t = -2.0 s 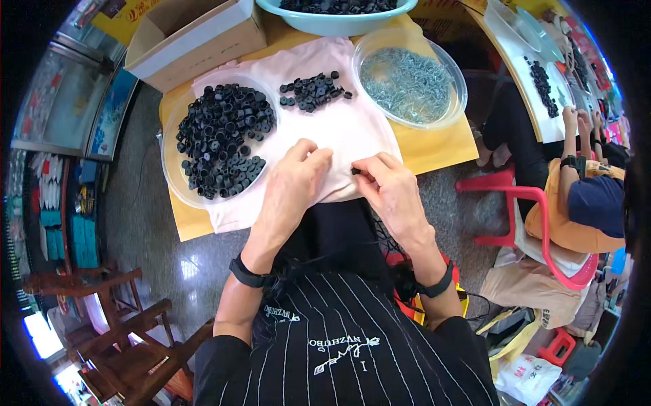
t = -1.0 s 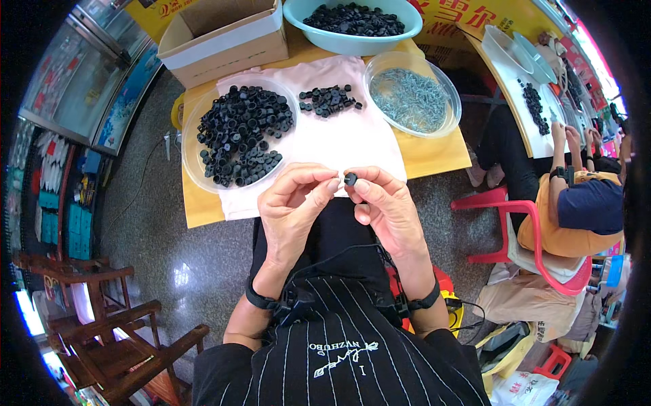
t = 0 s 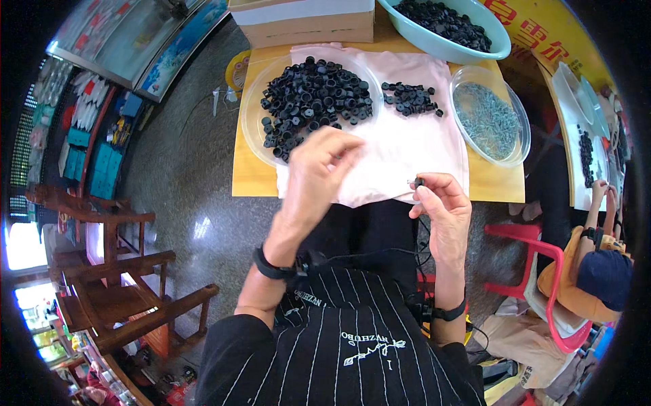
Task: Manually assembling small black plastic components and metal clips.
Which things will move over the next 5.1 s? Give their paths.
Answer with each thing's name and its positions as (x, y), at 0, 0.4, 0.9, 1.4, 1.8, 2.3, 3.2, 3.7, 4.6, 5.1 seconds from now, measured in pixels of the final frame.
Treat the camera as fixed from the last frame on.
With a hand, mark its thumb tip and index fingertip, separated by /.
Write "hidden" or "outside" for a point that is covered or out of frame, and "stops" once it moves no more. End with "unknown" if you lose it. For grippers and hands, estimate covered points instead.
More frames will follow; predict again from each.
small black plastic insert: (418, 183) (414, 181) (394, 168) (401, 184) (403, 186) (403, 178) (399, 175) (403, 174) (399, 169) (405, 178)
black plastic cap: hidden (336, 128) (378, 158) (387, 165) (385, 164) (376, 170) (391, 174) (395, 177) (395, 175) (403, 180)
small metal spring: (410, 183) (406, 181) (385, 169) (391, 184) (394, 184) (394, 177) hidden hidden hidden hidden
left hand: (359, 154)/(361, 146) (336, 135)/(329, 127) (376, 171)/(372, 158) (382, 176)/(386, 157) (382, 179)/(382, 154) (365, 176)/(370, 158) (383, 184)/(386, 162) (385, 189)/(390, 168) (387, 187)/(388, 174) (396, 186)/(396, 174)
right hand: (421, 191)/(419, 177) (413, 190)/(414, 175) (394, 179)/(396, 164) (400, 195)/(402, 175) (404, 198)/(405, 177) (406, 190)/(406, 171) (404, 190)/(411, 171) (409, 184)/(407, 170) (396, 189)/(408, 170) (405, 189)/(415, 180)

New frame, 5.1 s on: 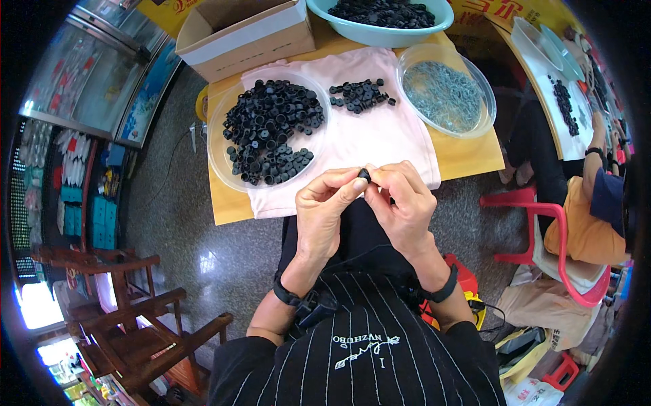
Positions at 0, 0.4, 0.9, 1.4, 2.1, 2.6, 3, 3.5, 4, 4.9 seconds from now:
small black plastic insert: (365, 175) (373, 132) hidden hidden hidden hidden hidden hidden hidden hidden
black plastic cap: (363, 177) (372, 133) hidden hidden hidden hidden hidden hidden hidden hidden
bunch of metal springs: hidden hidden hidden hidden hidden (448, 94) (437, 84) (360, 146) (371, 144) (371, 144)
left hand: (358, 185)/(355, 172) (325, 159)/(326, 150) (279, 147)/(277, 143) (281, 162)/(280, 155) (284, 172)/(283, 165) (280, 172)/(278, 166) (283, 172)/(281, 166) (288, 171)/(288, 165) (274, 156)/(273, 150) (306, 145)/(300, 135)
right hand: (368, 185)/(373, 174) (373, 146)/(377, 131) (406, 1)/outside (435, 124)/(443, 85) (440, 111)/(439, 89) (443, 105)/(443, 93) (430, 97)/(430, 83) (370, 150)/(362, 136) (391, 141)/(383, 131) (389, 142)/(385, 134)

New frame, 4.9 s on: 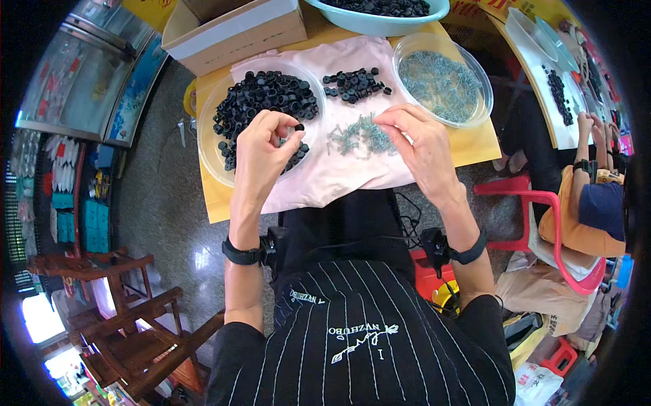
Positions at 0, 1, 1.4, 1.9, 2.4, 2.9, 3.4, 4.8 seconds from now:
small black plastic insert: (299, 127) (391, 167) (389, 167) (369, 174) (349, 181) (346, 179) (344, 177) (363, 177)
small metal spring: hidden hidden hidden (354, 181) (339, 181) (339, 180) hidden (356, 177)
left hand: (300, 137)/(293, 128) (358, 162)/(358, 154) (359, 165)/(360, 159) (340, 181)/(340, 170) (329, 187)/(325, 179) (337, 194)/(332, 175) (271, 144)/(259, 139) (331, 195)/(329, 177)
right hand: (385, 132)/(381, 125) (396, 174)/(400, 168) (393, 174)/(397, 167) (383, 179)/(371, 169) (362, 182)/(349, 179) (356, 184)/(347, 176) (352, 179)/(347, 173) (377, 182)/(362, 170)

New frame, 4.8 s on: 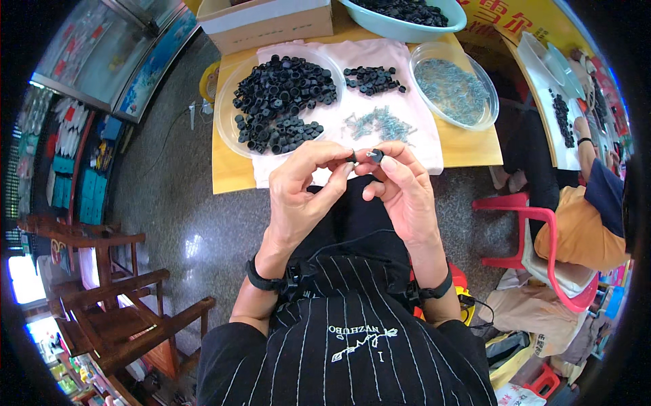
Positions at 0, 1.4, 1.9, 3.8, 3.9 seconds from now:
small black plastic insert: (376, 155) (355, 161) (352, 162) (380, 109) (390, 92)
small metal spring: (369, 154) (349, 160) hidden hidden hidden
black plastic cap: (351, 157) (337, 162) (346, 161) (379, 109) (389, 92)
left hand: (344, 170)/(344, 150) (328, 169)/(327, 152) (339, 171)/(340, 151) (329, 137)/(330, 130) (319, 130)/(320, 123)
right hand: (390, 160)/(376, 149) (361, 171)/(359, 156) (363, 180)/(363, 156) (384, 124)/(385, 106) (394, 103)/(395, 87)

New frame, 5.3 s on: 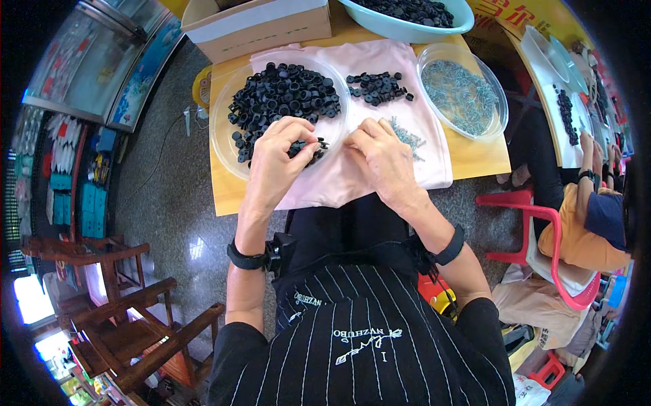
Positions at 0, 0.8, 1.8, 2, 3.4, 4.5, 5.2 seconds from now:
small black plastic insert: (320, 142) hidden (385, 180) (381, 184) (377, 176) (396, 213) (379, 200)
small metal spring: hidden hidden (368, 181) (371, 185) hidden (386, 213) (372, 200)
black plastic cap: hidden hidden hidden hidden (309, 119) (378, 198) (357, 196)
left hand: (315, 145)/(311, 141) (362, 195)/(364, 188) (360, 184)/(359, 174) (363, 189)/(360, 178) (308, 126)/(309, 113) (371, 213)/(373, 189) (347, 207)/(347, 182)
right hand: (352, 150)/(355, 147) (376, 193)/(368, 184) (397, 185)/(386, 173) (393, 188)/(379, 178) (384, 181)/(379, 171) (403, 222)/(397, 202) (384, 211)/(385, 189)

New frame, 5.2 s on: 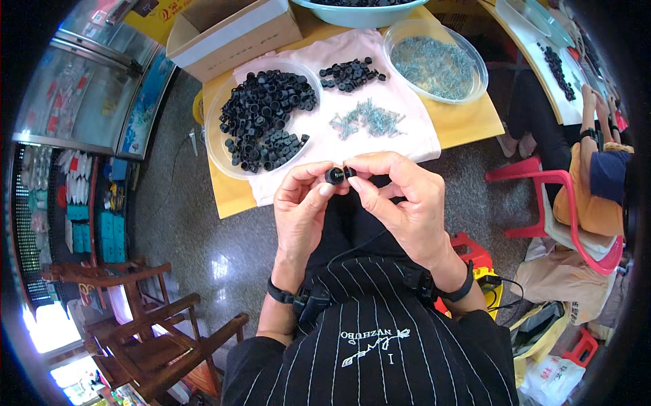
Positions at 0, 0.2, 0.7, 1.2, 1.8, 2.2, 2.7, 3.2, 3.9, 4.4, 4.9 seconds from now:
small black plastic insert: (350, 173) (349, 173) (350, 168) (354, 165) (355, 163) (362, 167) (366, 100) hidden hidden hidden hidden
black plastic cap: (335, 176) (339, 175) (344, 170) (349, 170) (353, 168) (360, 168) (365, 100) hidden hidden hidden hidden
small black plastic insert: hidden hidden hidden hidden hidden hidden hidden hidden (284, 125) (348, 155) (367, 155)
left hand: (326, 188)/(323, 165) (334, 188)/(325, 164) (340, 185)/(334, 163) (346, 184)/(340, 162) (351, 181)/(344, 166) (359, 180)/(353, 167) (310, 148)/(308, 138) (308, 145)/(304, 135) (286, 132)/(282, 125) (344, 165)/(344, 144) (334, 132)/(334, 124)
right hand: (358, 184)/(352, 161) (357, 183)/(353, 160) (365, 177)/(356, 159) (363, 171)/(357, 158) (359, 176)/(358, 154) (367, 176)/(368, 162) (369, 110)/(370, 95) outside (351, 145)/(346, 136) (358, 156)/(349, 152) (372, 163)/(371, 155)

